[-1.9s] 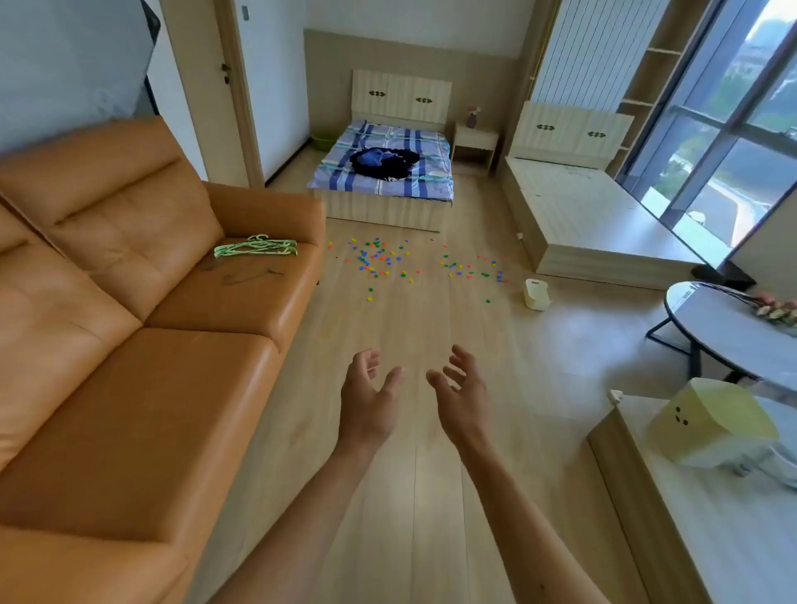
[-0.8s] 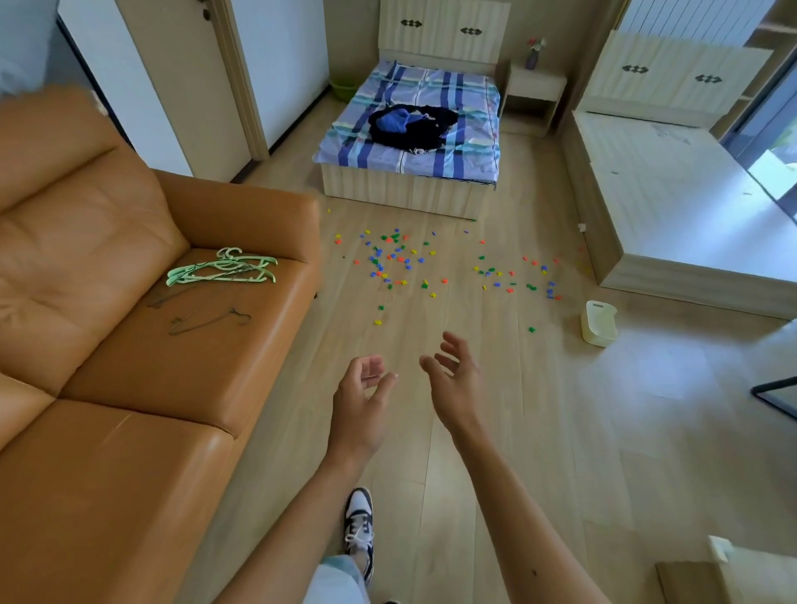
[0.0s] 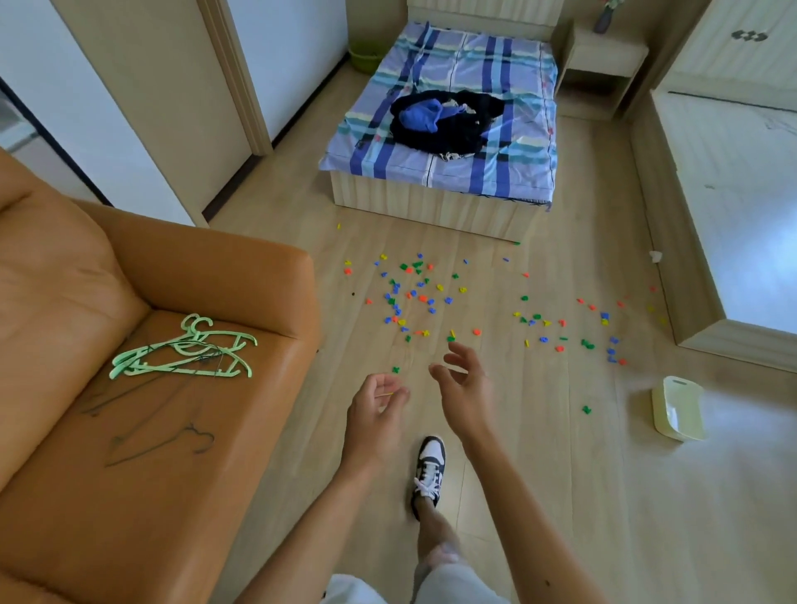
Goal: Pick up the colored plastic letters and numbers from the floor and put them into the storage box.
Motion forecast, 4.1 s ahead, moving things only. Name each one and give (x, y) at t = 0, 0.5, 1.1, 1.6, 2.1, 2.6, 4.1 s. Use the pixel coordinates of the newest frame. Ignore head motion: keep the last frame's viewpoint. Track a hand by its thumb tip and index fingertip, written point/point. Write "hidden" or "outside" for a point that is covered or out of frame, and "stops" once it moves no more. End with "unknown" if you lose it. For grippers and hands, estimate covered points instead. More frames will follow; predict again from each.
yellow plastic plus sign: (460, 351) (460, 351) (460, 351) (460, 351) (460, 351) (460, 351) (422, 344)
left hand: (408, 387)/(404, 381) (378, 236)/(375, 235) (374, 213)/(372, 216) (393, 298)/(389, 300) (389, 377)/(393, 380) (389, 395)/(387, 398) (425, 326)/(427, 334)
right hand: (435, 363)/(447, 342) (393, 225)/(397, 217) (395, 215)/(400, 211) (415, 282)/(413, 277) (403, 346)/(393, 341) (399, 370)/(394, 362) (438, 336)/(441, 330)

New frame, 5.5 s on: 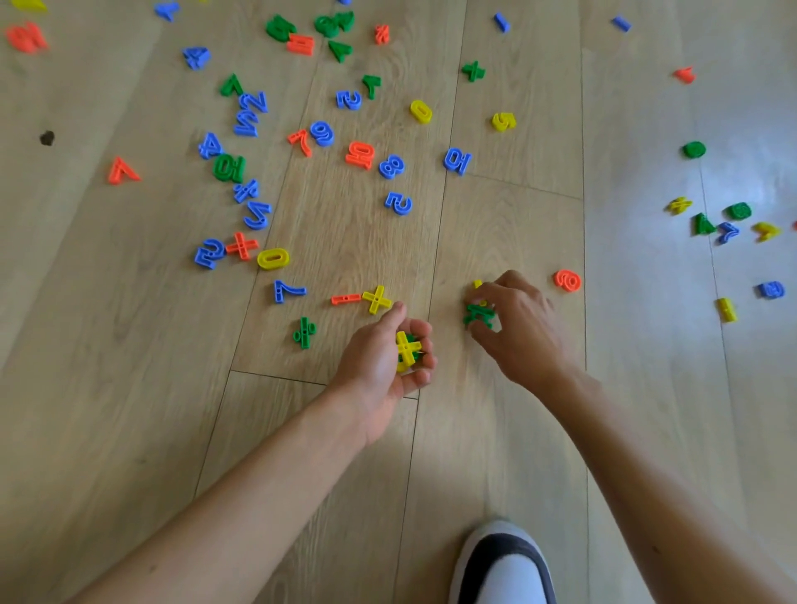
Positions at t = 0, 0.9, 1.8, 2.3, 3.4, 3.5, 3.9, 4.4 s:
yellow plastic plus sign: (407, 349) (298, 317) hidden hidden hidden hidden hidden hidden
green plastic letter H: (479, 315) (293, 338) (233, 339) (198, 340) (189, 356) (190, 356) (209, 366) hidden
yellow plastic cross: (377, 299) (377, 299) (270, 325) (198, 316) hidden hidden hidden hidden
orange plastic minus sign: (346, 299) (346, 299) (242, 343) (290, 389) (284, 396) (281, 386) (203, 356) (206, 353)
green plastic division sign: (304, 333) (304, 333) (304, 333) (304, 333) (209, 326) (213, 324) (223, 322) (234, 319)
left hand: (405, 304)/(432, 333) (287, 287)/(304, 303) (270, 278)/(290, 280) (191, 285)/(202, 301) (190, 279)/(211, 307) (188, 281)/(216, 305) (217, 286)/(227, 312) (203, 289)/(223, 311)
right hand: (473, 320)/(470, 297) (363, 309)/(358, 273) (251, 341)/(233, 316) (289, 349)/(289, 328) (289, 379)/(290, 382) (282, 372)/(289, 373) (219, 328)/(222, 323) (290, 291)/(261, 276)

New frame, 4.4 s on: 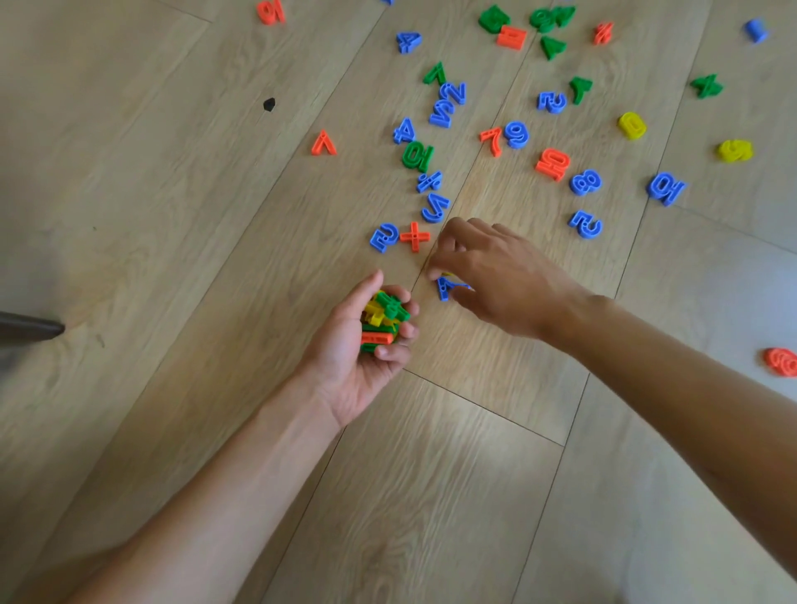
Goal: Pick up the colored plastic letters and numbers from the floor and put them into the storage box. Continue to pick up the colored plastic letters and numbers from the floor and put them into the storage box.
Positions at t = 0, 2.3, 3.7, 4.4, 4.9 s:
orange plastic minus sign: (377, 338) (369, 298) hidden hidden hidden
orange plastic plus sign: (415, 237) (367, 291) hidden hidden hidden
blue plastic number 5: (384, 237) (349, 266) hidden hidden hidden
left hand: (385, 274)/(404, 301) (362, 236)/(386, 227) (794, 279)/outside outside unknown
right hand: (452, 293)/(428, 270) (355, 222)/(339, 165) outside unknown

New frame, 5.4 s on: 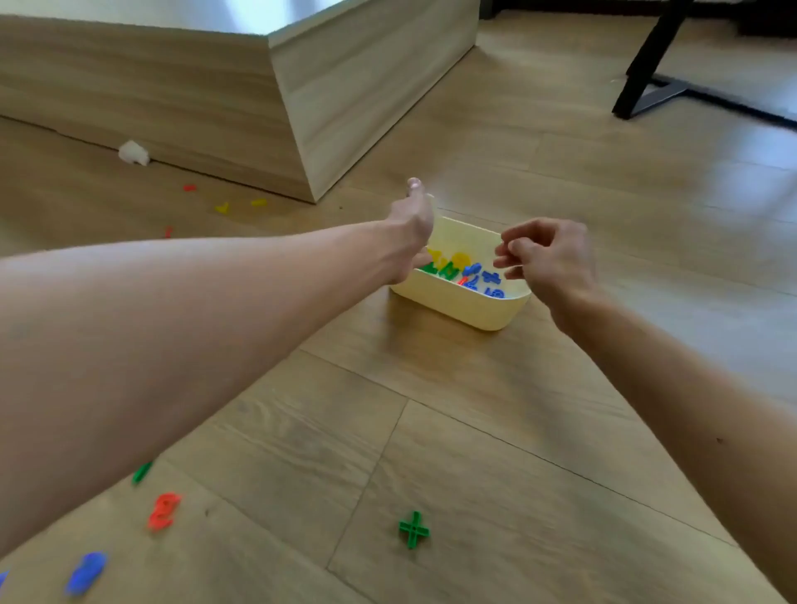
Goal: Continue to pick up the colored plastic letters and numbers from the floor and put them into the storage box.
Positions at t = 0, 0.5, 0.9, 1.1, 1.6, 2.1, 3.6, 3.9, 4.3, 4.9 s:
left hand: (406, 182)/(419, 227) outside unknown
right hand: (525, 248)/(504, 243) outside unknown

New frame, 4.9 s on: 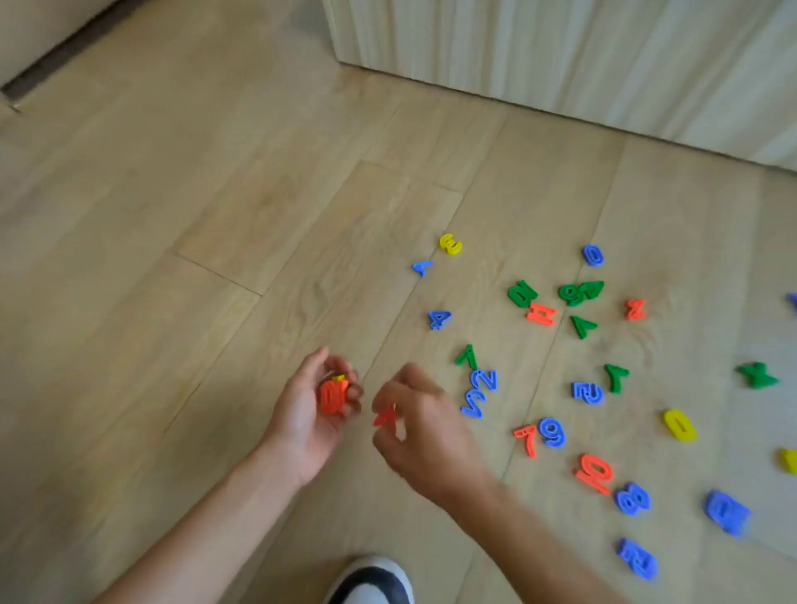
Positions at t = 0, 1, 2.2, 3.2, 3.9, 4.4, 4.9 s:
orange plastic number 10: (331, 395) (378, 446) hidden hidden hidden hidden hidden
orange plastic V shape: (386, 418) (386, 440) hidden hidden hidden hidden hidden
blue plastic number 4: (440, 423) (440, 423) (398, 418) (424, 408) hidden hidden hidden
green plastic number 10: hidden hidden (401, 450) (429, 438) (408, 425) (398, 413) (403, 388)
blue plastic number 3: (472, 403) (472, 403) (472, 403) (441, 382) (407, 390) hidden hidden
blue plastic number 2: (484, 380) (484, 380) (484, 380) (469, 376) (419, 383) (405, 371) (403, 346)
green plastic V shape: (466, 357) (466, 357) (466, 357) (466, 357) (466, 357) (438, 321) (441, 312)
left hand: (333, 347)/(346, 367) (382, 397)/(398, 419) (422, 389)/(429, 408) (435, 370)/(461, 388) (417, 353)/(436, 372) (410, 345)/(422, 359) (387, 329)/(421, 331)
right hand: (385, 429)/(375, 416) (456, 455)/(436, 429) (467, 429)/(471, 381) (455, 390)/(446, 368) (458, 368)/(459, 351) (438, 319)/(433, 313) (441, 314)/(439, 305)

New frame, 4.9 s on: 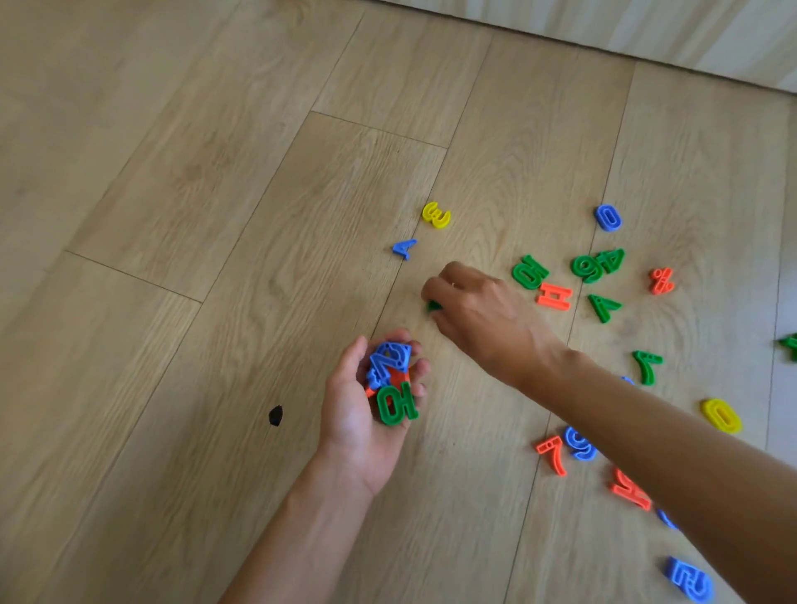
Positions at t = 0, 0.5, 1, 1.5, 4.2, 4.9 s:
green plastic number 10: (396, 403) (395, 389) (395, 373) (386, 373) hidden hidden
blue plastic number 2: (392, 356) (389, 336) (385, 313) (378, 318) hidden hidden
green plastic V shape: (433, 305) (402, 349) (376, 355) (369, 358) hidden hidden
yellow plastic number 3: (436, 215) (436, 215) (434, 216) (401, 245) hidden hidden
left hand: (370, 337)/(414, 337) (390, 296)/(435, 292) (370, 298)/(402, 292) (362, 301)/(395, 295) unknown
right hand: (435, 309)/(432, 297) (389, 371)/(386, 339) (428, 228)/(418, 198) (397, 250)/(380, 230) unknown

